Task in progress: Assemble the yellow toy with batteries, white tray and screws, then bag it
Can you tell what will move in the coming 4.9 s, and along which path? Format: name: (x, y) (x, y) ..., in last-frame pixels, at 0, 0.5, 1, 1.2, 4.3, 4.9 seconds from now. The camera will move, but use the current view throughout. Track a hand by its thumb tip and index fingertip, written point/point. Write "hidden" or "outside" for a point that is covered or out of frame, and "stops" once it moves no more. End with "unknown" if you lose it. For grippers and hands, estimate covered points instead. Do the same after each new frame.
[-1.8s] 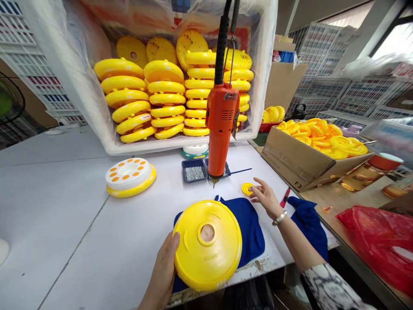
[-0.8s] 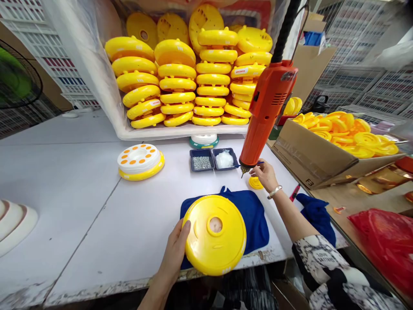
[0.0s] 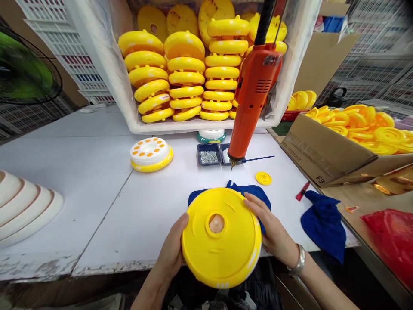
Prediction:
yellow round toy base: (221, 238) (201, 259) (191, 272) (195, 272) hidden hidden
left hand: (191, 214)/(201, 211) (173, 221)/(182, 214) (165, 227)/(172, 224) (165, 228)/(175, 221) unknown
right hand: (251, 226)/(245, 204) (242, 229)/(230, 214) (232, 254)/(223, 234) (236, 245)/(228, 232) unknown

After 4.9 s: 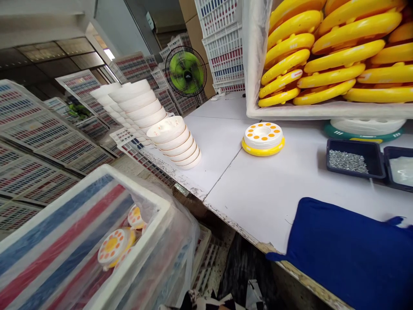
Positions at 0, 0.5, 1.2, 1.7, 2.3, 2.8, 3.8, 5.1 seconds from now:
yellow round toy base: hidden outside (374, 266) (368, 254) (361, 241) (366, 242) (383, 240) (370, 239)

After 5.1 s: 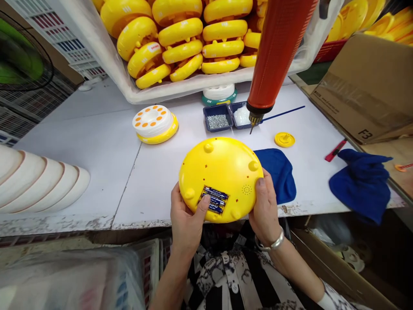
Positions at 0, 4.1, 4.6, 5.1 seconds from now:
yellow round toy base: (221, 179) hidden hidden (211, 214)

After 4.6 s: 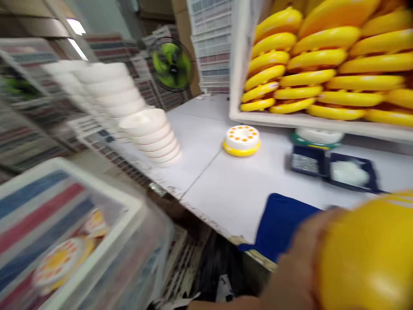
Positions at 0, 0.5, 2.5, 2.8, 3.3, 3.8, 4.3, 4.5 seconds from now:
yellow round toy base: hidden (285, 252) (315, 252) (295, 225) (299, 228) stops

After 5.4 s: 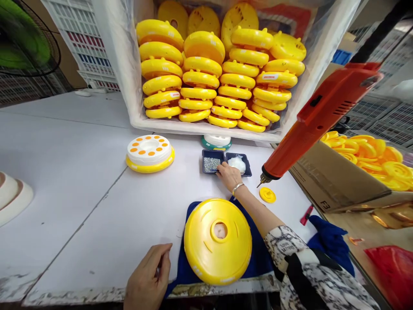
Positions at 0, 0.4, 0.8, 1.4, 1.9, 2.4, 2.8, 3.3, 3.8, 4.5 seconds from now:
thin blue paintbrush: (225, 159) (252, 177) (276, 173) (286, 182) (306, 212) (278, 219) (283, 221) (249, 212) (248, 209) (250, 233)
right hand: (219, 172)/(219, 169) (258, 181)/(255, 180) (276, 172)/(273, 173) (308, 184)/(301, 185) (333, 212)/(325, 214) (299, 214)/(292, 219) (304, 217)/(300, 221) (266, 207)/(260, 211) (264, 205)/(259, 210) (267, 224)/(263, 231)

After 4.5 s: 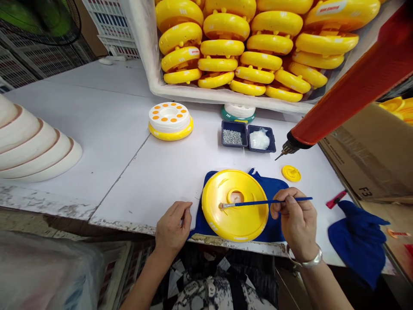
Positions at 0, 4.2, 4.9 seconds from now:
thin blue paintbrush: (266, 202) (345, 143) (345, 143)
left hand: (187, 210)/(193, 206) (146, 204)/(100, 204) unknown
right hand: (288, 196)/(281, 202) (248, 190)/(227, 158) (298, 171)/(292, 160)

